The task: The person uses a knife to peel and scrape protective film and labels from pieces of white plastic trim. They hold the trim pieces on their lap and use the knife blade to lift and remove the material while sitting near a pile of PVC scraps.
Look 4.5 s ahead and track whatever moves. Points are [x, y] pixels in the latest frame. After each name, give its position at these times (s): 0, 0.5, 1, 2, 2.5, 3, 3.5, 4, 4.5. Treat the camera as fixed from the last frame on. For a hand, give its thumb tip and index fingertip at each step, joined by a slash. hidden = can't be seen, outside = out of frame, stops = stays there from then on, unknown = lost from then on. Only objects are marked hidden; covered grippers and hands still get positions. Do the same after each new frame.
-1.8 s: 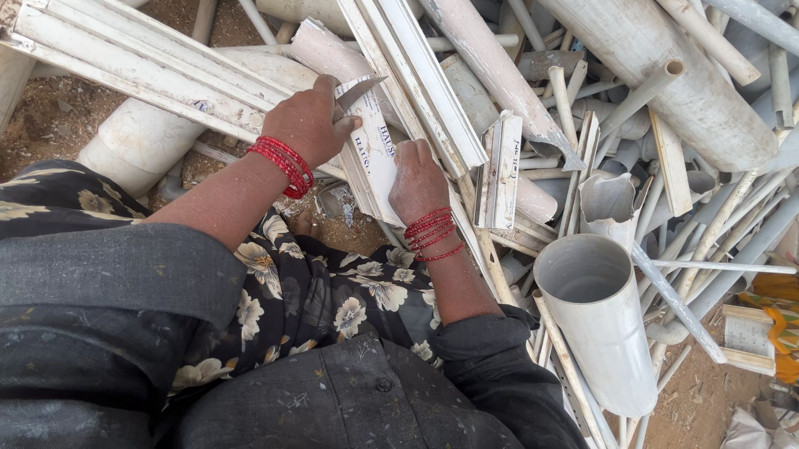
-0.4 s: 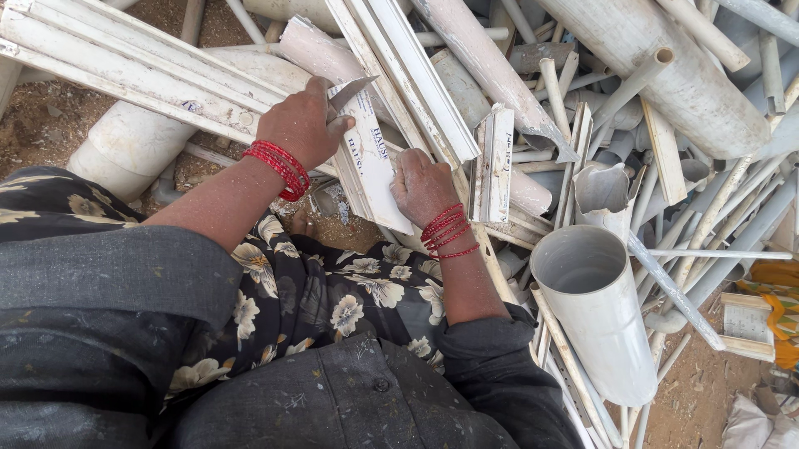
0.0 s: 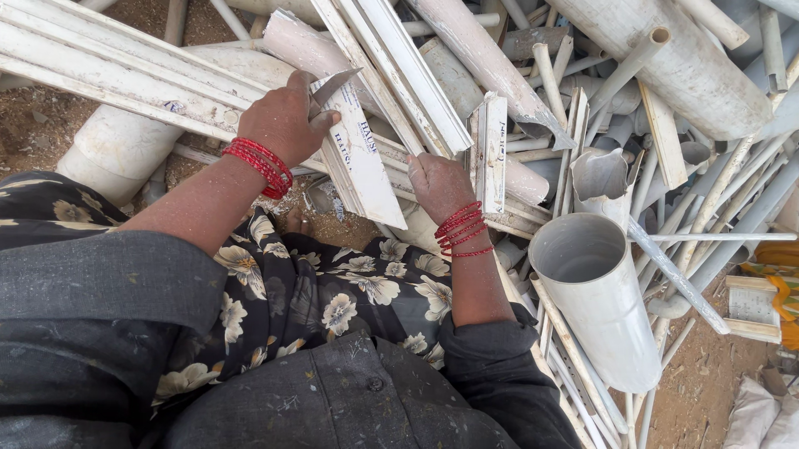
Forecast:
right hand: [412, 162]/[422, 176] [376, 156]/[374, 149] [372, 143]/[370, 137] [369, 132]/[372, 135] [363, 152]/[362, 137] [367, 124]/[368, 126] [423, 131]/[418, 135] [427, 150]/[431, 163] [359, 141]/[359, 125]

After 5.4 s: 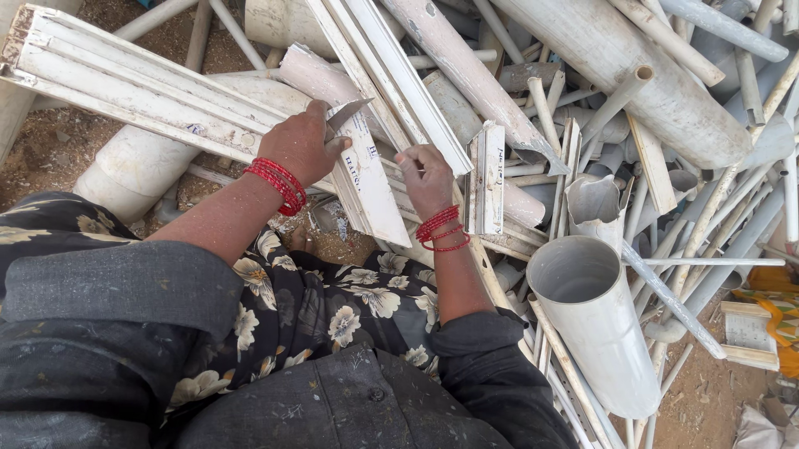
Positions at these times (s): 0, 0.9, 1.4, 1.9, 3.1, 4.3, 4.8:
short white PVC trim piece with printed label: [365, 175] [360, 183] [369, 180] [367, 181] [357, 176] [357, 175] [344, 163]
left hand: [346, 145]/[319, 116] [345, 150]/[323, 118] [350, 148]/[326, 116] [353, 147]/[325, 120] [360, 168]/[333, 143] [359, 179]/[340, 155] [341, 154]/[333, 141]
right hand: [407, 149]/[405, 162] [404, 134]/[395, 147] [383, 160]/[384, 156] [391, 146]/[385, 151] [383, 166]/[387, 165] [453, 137]/[445, 131] [433, 146]/[441, 161]

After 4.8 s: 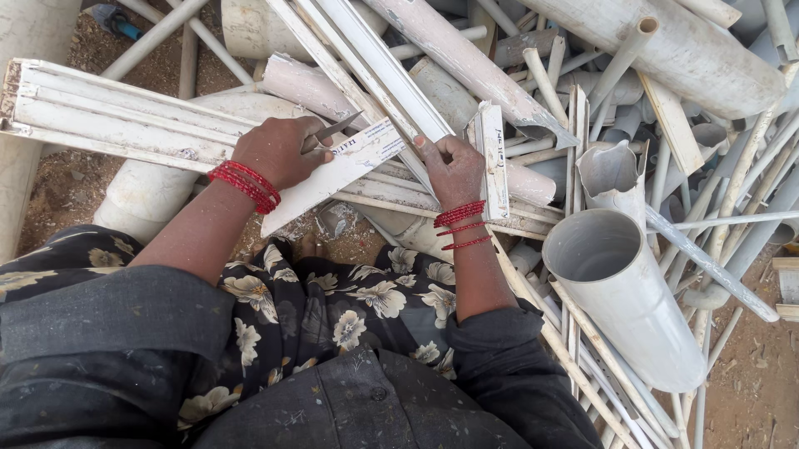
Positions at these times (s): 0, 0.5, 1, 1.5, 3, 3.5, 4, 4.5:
short white PVC trim piece with printed label: [335, 171] [363, 162] [379, 158] [363, 148] [352, 156] [351, 155] [354, 155] [345, 156]
small metal knife: [325, 132] [318, 126] [310, 119] [330, 157] hidden hidden hidden hidden
left hand: [329, 162]/[321, 150] [335, 203]/[321, 148] [329, 170]/[325, 105] [342, 190]/[321, 149] [329, 208]/[312, 147] [325, 204]/[310, 149] stops
right hand: [423, 139]/[434, 153] [399, 169]/[411, 133] [398, 191]/[414, 128] [402, 159]/[403, 135] [371, 166]/[369, 156] [364, 163]/[368, 158] [397, 140]/[391, 140] [352, 159]/[360, 158]

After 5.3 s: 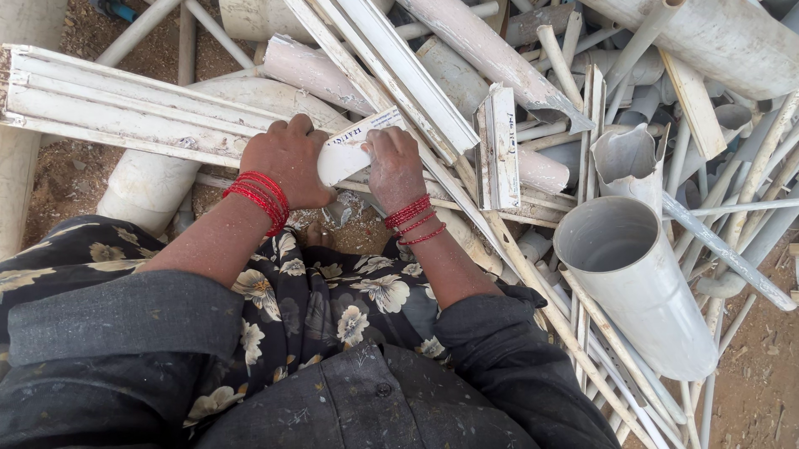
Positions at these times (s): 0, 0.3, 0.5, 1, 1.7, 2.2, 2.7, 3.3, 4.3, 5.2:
short white PVC trim piece with printed label: [352, 148] [358, 148] [361, 147] [362, 153] [365, 153] [363, 153] [363, 152] [362, 151] [352, 155] [324, 181]
left hand: [329, 202]/[316, 144] [329, 200]/[317, 144] [329, 202]/[317, 145] [329, 207]/[318, 145] [330, 206]/[318, 146] [328, 207]/[315, 148] [330, 210]/[318, 146] [330, 210]/[315, 148] [332, 211]/[315, 153] [344, 181]/[320, 126]
right hand: [364, 142]/[369, 141] [399, 122]/[394, 118] [386, 159]/[391, 146] [456, 132]/[464, 142] [407, 141]/[412, 128] [399, 169]/[409, 174] [441, 143]/[441, 142] [413, 145]/[428, 139] [356, 161]/[356, 153] [352, 188]/[357, 123]

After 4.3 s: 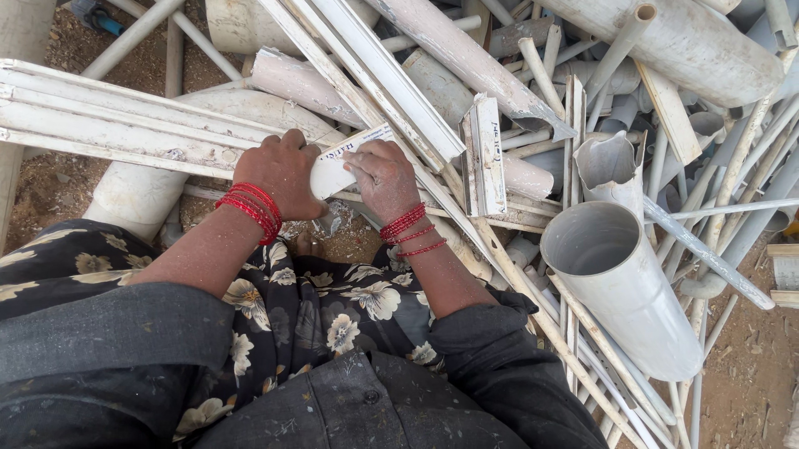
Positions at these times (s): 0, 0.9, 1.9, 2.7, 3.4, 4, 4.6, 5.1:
short white PVC trim piece with printed label: [342, 163] [314, 190] [351, 168] [336, 158] [340, 156] stops
small metal knife: hidden hidden [394, 159] [375, 165] [378, 187] [367, 185] [373, 181] [375, 175]
left hand: [322, 220]/[305, 162] [334, 189]/[309, 135] [353, 171]/[340, 101] [297, 183]/[310, 114] [310, 188]/[308, 121] [316, 185]/[317, 114] [313, 191]/[321, 123] [310, 190]/[321, 120]
right hand: [346, 170]/[345, 162] [343, 196]/[347, 132] [376, 181]/[387, 154] [370, 175]/[368, 156] [381, 199]/[376, 172] [374, 200]/[368, 164] stops

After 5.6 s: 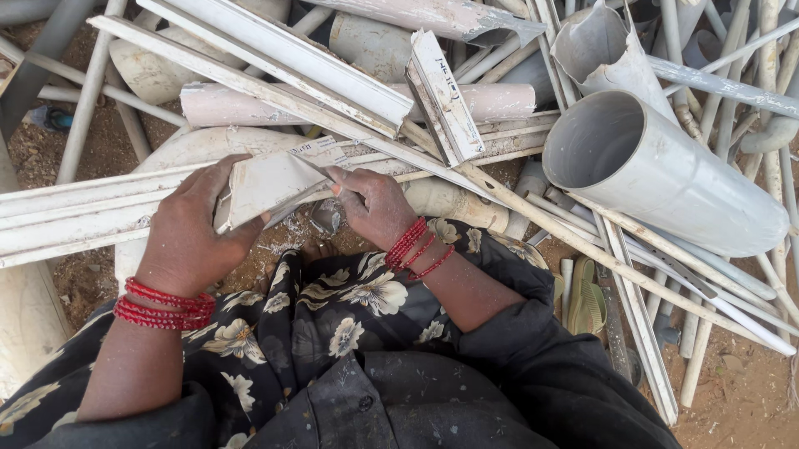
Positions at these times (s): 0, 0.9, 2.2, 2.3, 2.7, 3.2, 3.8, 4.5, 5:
short white PVC trim piece with printed label: [277, 186] [282, 186] [300, 187] [300, 185] [312, 185] [306, 181] [305, 181] [310, 179] [307, 185]
small metal knife: [330, 180] [372, 151] [245, 157] [245, 163] [267, 184] [249, 160] [243, 143] [254, 151] [253, 156]
left hand: [262, 230]/[240, 163] [247, 250]/[223, 173] [269, 197]/[242, 144] [266, 223]/[231, 158] [267, 233]/[246, 190] [293, 213]/[229, 142] [265, 194]/[259, 152] [272, 218]/[262, 173] [276, 222]/[264, 175]
right hand: [339, 203]/[325, 182] [364, 161]/[361, 149] [330, 211]/[331, 139] [354, 210]/[334, 141] [366, 189]/[342, 147] [355, 200]/[340, 142] [343, 203]/[338, 142] [305, 205]/[298, 202] [305, 212]/[299, 202]

